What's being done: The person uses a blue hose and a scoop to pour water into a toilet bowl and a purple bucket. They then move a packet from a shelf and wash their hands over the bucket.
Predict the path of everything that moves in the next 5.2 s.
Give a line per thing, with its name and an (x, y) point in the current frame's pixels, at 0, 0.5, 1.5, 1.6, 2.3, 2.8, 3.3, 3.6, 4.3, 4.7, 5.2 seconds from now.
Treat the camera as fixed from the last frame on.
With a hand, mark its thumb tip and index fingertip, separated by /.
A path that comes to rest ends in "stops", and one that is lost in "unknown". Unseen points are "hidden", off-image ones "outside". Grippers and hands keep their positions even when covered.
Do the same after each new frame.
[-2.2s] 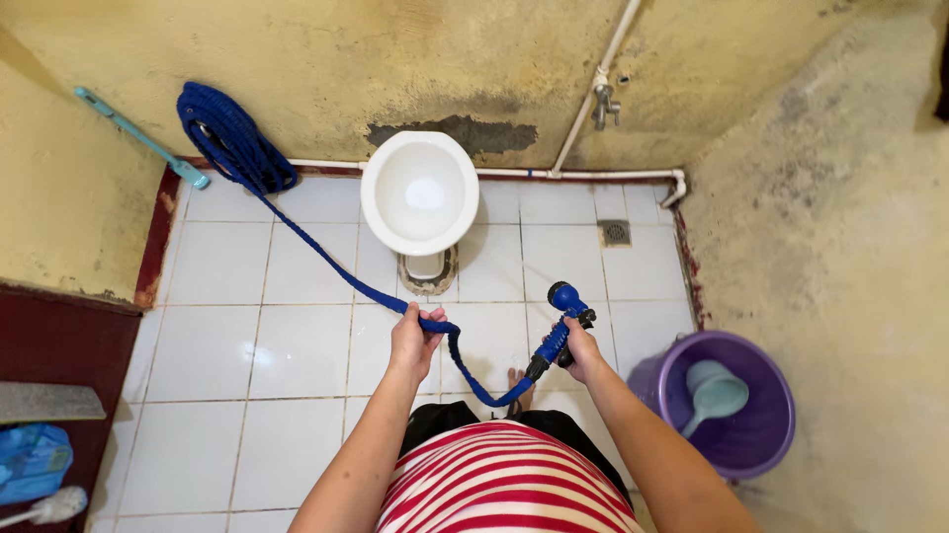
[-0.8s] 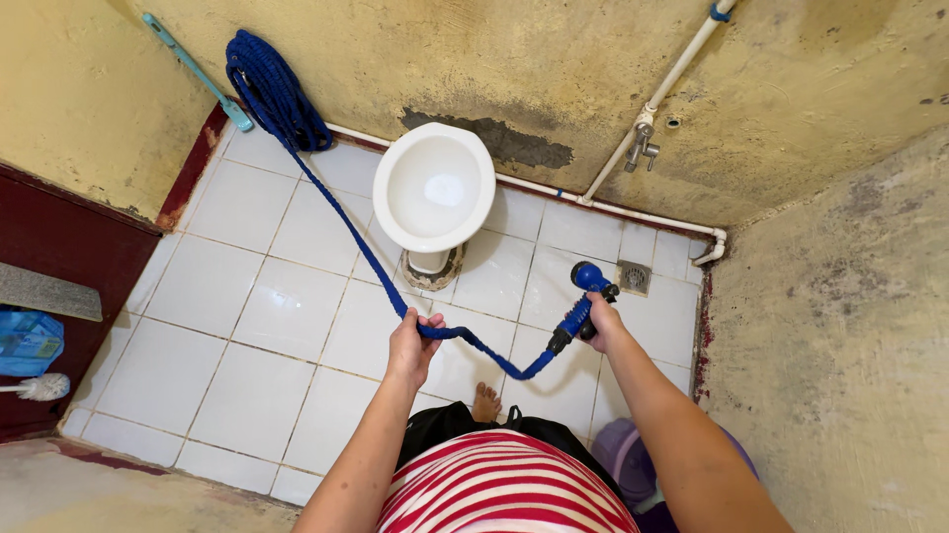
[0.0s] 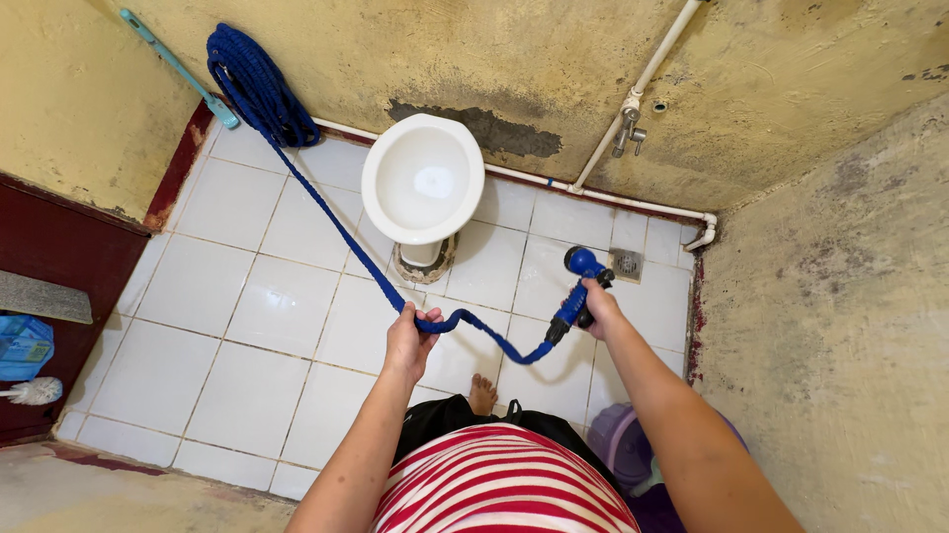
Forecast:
blue hose with spray nozzle: (574, 302) (576, 285) (554, 357) (550, 353) (508, 313) (405, 335) (317, 314) (274, 307) (204, 253) (211, 190) (197, 163)
left hand: (409, 304)/(420, 317) (413, 305)/(423, 317) (398, 315)/(412, 327) (402, 315)/(414, 326) (388, 317)/(401, 329) (338, 325)/(353, 335) (222, 316)/(239, 324) (168, 317)/(186, 314) (109, 278)/(125, 270) (99, 210)/(120, 208) (77, 140)/(98, 141)
right hand: (584, 279)/(572, 289) (590, 263)/(576, 271) (552, 331)/(550, 345) (550, 329)/(546, 342) (509, 329)/(512, 332) (433, 356)/(432, 338) (341, 338)/(353, 320) (286, 333)/(306, 315) (223, 279)/(245, 260) (231, 216)/(254, 204) (216, 194)/(245, 193)

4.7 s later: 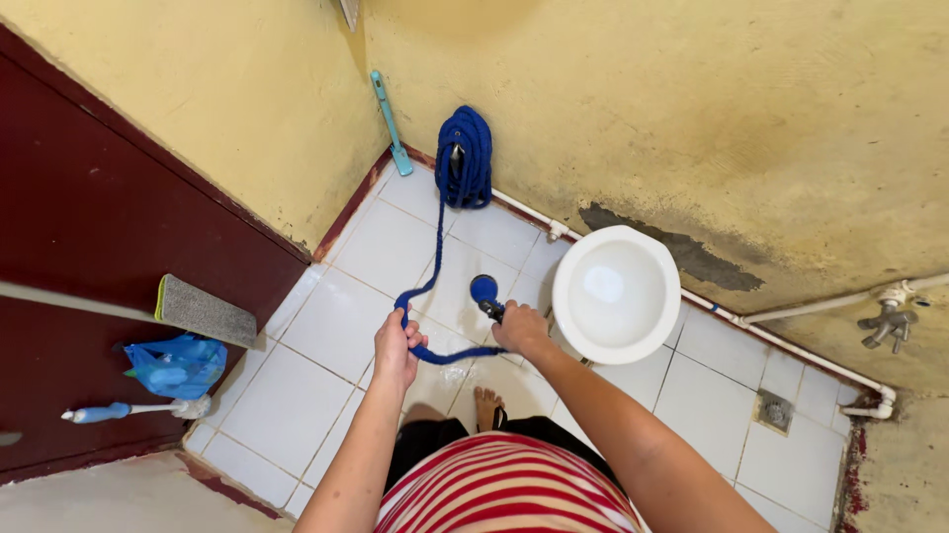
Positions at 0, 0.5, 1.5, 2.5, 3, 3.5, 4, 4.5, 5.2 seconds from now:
blue hose with spray nozzle: (489, 301) (478, 268) (480, 249) (453, 299) (436, 300) (438, 269) (442, 282) (447, 272) (424, 360)
left hand: (399, 309)/(412, 307) (389, 234)/(402, 235) (379, 198)/(392, 209) (382, 216)/(396, 227) (380, 215)/(393, 227) (370, 208)/(387, 219) (377, 212)/(393, 222) (383, 226)/(398, 236) (388, 263)/(400, 274)
right hand: (494, 325)/(511, 312) (476, 295)/(497, 295) (467, 273)/(487, 288) (441, 316)/(450, 332) (429, 319)/(438, 332) (430, 294)/(452, 301) (434, 307)/(450, 316) (432, 297)/(453, 306) (414, 379)/(412, 397)

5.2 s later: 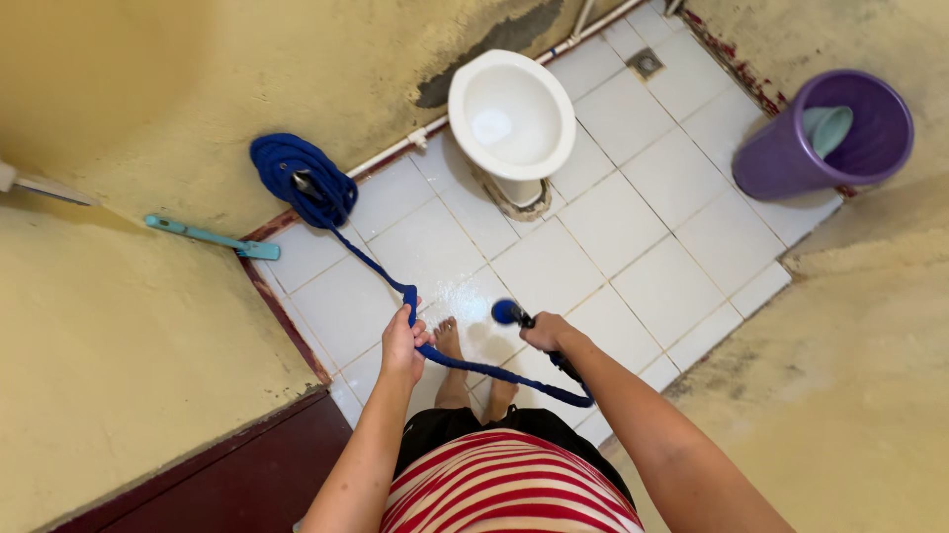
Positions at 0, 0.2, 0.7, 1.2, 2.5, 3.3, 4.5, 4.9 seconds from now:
blue hose with spray nozzle: (515, 314) (548, 315) (641, 330) (661, 396) (809, 281) (918, 208) (947, 189) (916, 204)
left hand: (407, 306)/(422, 301) (430, 314)/(444, 311) (494, 305)/(507, 303) (570, 289)/(582, 291) (745, 142)/(749, 147) (812, 113)/(798, 122) (817, 110)/(804, 110) (823, 107)/(811, 109)
right hand: (523, 333)/(536, 343) (547, 334)/(554, 347) (623, 337)/(617, 345) (661, 370)/(657, 373) (803, 278)/(790, 282) (917, 206)/(897, 212) (947, 182)/(926, 193) (901, 199)/(887, 207)

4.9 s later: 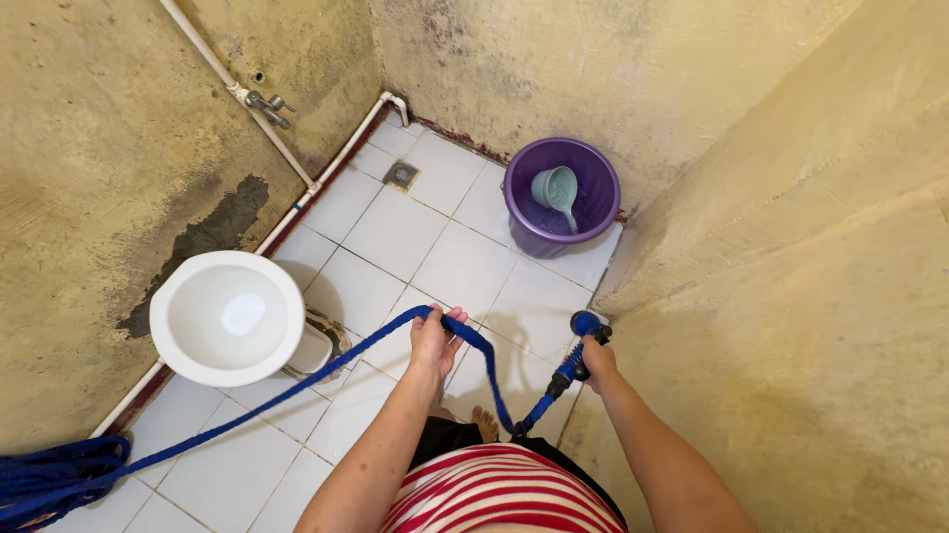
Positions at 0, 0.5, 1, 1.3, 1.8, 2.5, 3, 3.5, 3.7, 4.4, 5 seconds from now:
blue hose with spray nozzle: (575, 360) (586, 350) (567, 333) (576, 304) (592, 278) (591, 275) (563, 292) (482, 266) (462, 261) (461, 249) (560, 263)
purple bucket with scoop inside: (560, 195) (560, 195) (560, 195) (560, 195) (560, 195) (548, 213) (513, 221) (421, 225) (400, 223) (368, 187) (368, 187)
left hand: (438, 309)/(437, 307) (442, 304)/(440, 310) (469, 268)/(475, 269) (480, 265)/(488, 269) (502, 245)/(499, 247) (509, 254)/(505, 258) (481, 270)/(477, 275) (410, 292)/(407, 297) (389, 284)/(385, 290) (444, 282)/(412, 265) (468, 269)/(460, 269)
right hand: (585, 338)/(581, 346) (603, 331)/(597, 340) (586, 316)/(580, 323) (594, 288)/(589, 295) (601, 259)/(601, 266) (599, 261)/(597, 259) (569, 279)/(569, 277) (488, 255)/(489, 256) (465, 247)/(466, 248) (467, 235)/(465, 239) (581, 264)/(579, 263)

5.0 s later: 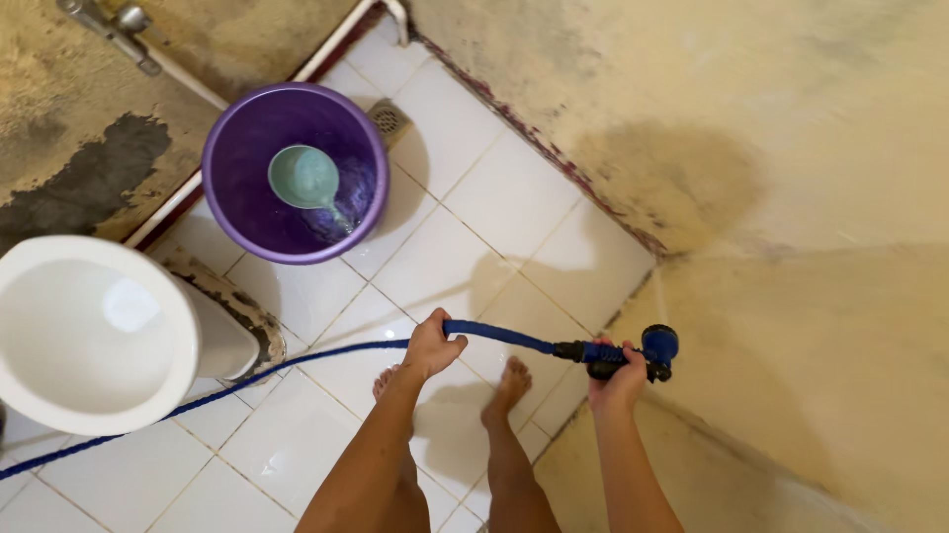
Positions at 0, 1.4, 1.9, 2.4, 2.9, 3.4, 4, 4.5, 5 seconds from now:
blue hose with spray nozzle: (601, 354) (685, 358) (636, 352) (644, 326) (612, 366) (379, 493) (273, 488) (205, 492) (204, 483)
left hand: (460, 341)/(449, 333) (507, 415)/(504, 391) (477, 432)/(473, 428) (462, 454)/(461, 449) (455, 488)/(460, 480) outside outside/(388, 522) (370, 529)/(361, 500) outside/(343, 506)
right hand: (629, 353)/(624, 343) (691, 324)/(671, 327) (639, 308)/(626, 320) (657, 282)/(642, 285) (607, 314)/(605, 321) (438, 491)/(409, 453) (341, 457)/(310, 437) (271, 457)/(237, 444) (274, 445)/(245, 429)

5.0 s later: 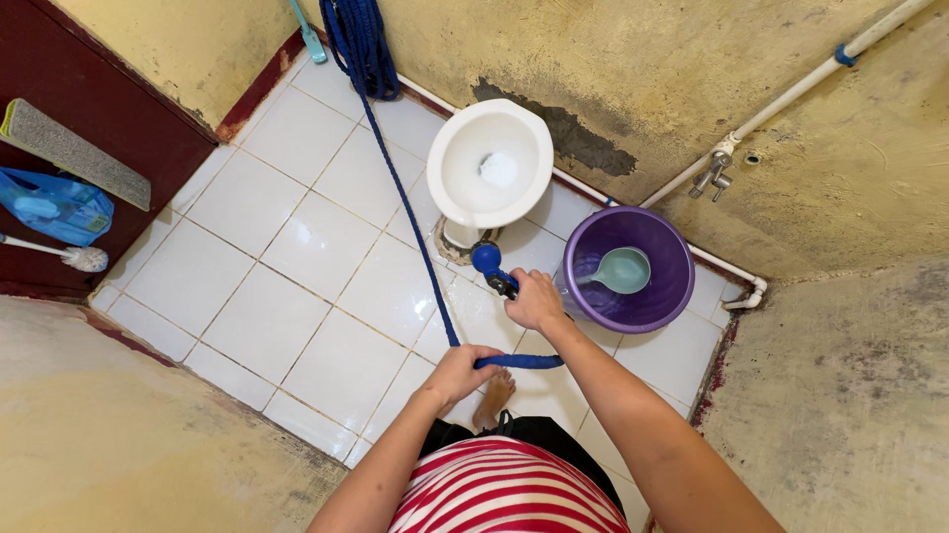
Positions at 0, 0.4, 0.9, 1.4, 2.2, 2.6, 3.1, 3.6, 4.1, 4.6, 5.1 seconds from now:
blue hose with spray nozzle: (494, 271) (508, 272) (506, 280) (543, 256) (505, 282) (526, 297) (548, 279) (537, 297) (542, 321) (565, 379) (643, 525)
left hand: (497, 370)/(503, 359) (497, 355)/(496, 341) (500, 360)/(502, 344) (504, 365)/(507, 351) (501, 368)/(506, 351) (510, 376)/(515, 360) (508, 378)/(513, 362) (509, 380)/(514, 363) (509, 388)/(518, 373) (515, 409)/(528, 396) (582, 470)/(592, 465)
right hand: (512, 301)/(512, 278) (524, 303)/(526, 280) (523, 308)/(522, 286) (547, 289)/(558, 267) (527, 309)/(523, 292) (543, 324)/(544, 303) (552, 312)/(564, 292) (549, 324)/(551, 311) (550, 350)/(553, 336) (562, 398)/(565, 402) (647, 507)/(640, 506)

